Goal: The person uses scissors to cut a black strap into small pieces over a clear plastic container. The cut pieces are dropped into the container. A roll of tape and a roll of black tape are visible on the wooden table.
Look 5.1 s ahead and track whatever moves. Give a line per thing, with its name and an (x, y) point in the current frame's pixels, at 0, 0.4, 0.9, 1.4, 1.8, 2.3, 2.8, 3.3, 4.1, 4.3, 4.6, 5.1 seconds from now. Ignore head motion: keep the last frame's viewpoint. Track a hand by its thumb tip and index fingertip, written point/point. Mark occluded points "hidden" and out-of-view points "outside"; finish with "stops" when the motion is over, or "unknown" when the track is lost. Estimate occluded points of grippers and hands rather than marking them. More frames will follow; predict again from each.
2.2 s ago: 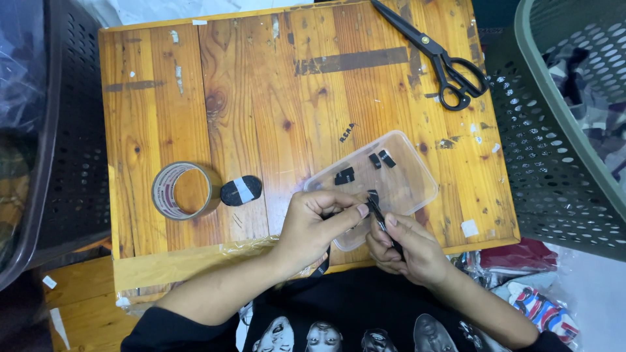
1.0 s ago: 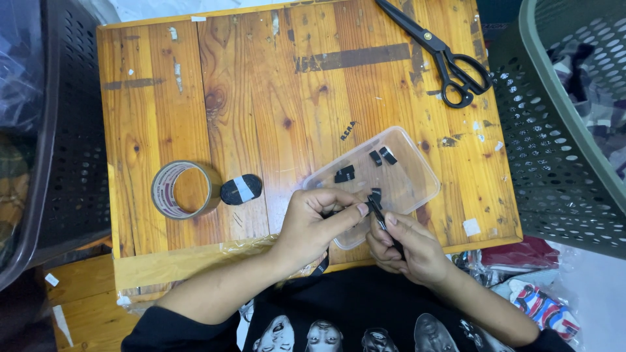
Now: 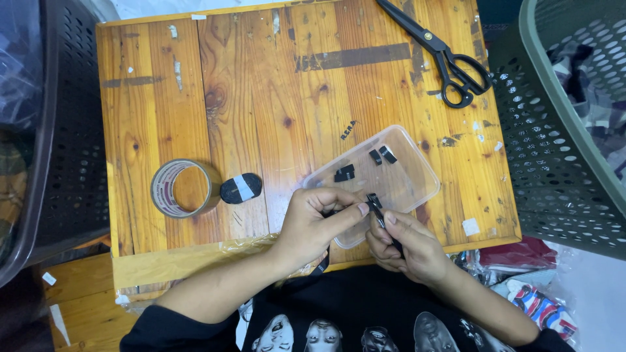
small black thread snips: (383, 222) (386, 221) (410, 212) (423, 210) (391, 228) (386, 223) stops
left hand: (366, 206)/(372, 204) (366, 208)/(371, 205) (377, 214)/(386, 214) (373, 212)/(382, 207) (368, 207)/(371, 214) (372, 207)/(377, 222) (377, 203)/(384, 206) (377, 205)/(384, 207) (376, 205)/(383, 209) stops
right hand: (389, 212)/(384, 241) (395, 210)/(383, 238) (383, 213)/(382, 207) (431, 203)/(399, 209) (398, 219)/(386, 245) (391, 216)/(384, 243) (393, 210)/(380, 240) stops

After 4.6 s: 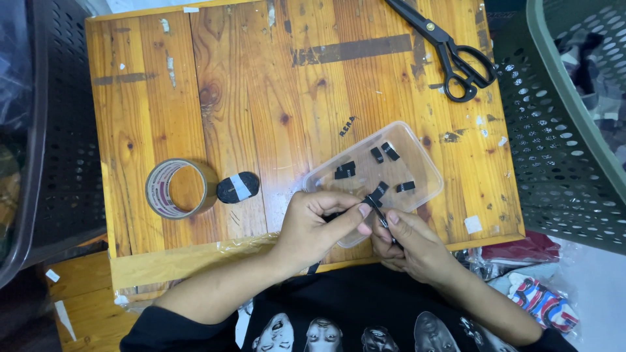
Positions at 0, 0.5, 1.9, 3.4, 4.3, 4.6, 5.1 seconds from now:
small black thread snips: (382, 221) (383, 221) (458, 178) (388, 225) (383, 221) stops
black strap: (368, 201) (367, 203) (383, 207) (371, 197) stops
left hand: (371, 207)/(379, 210) (370, 208)/(378, 211) (369, 224)/(377, 228) (366, 206)/(375, 203) stops
right hand: (390, 210)/(383, 241) (390, 210)/(384, 242) (419, 185)/(416, 185) (393, 218)/(385, 243) (391, 211)/(381, 239) stops

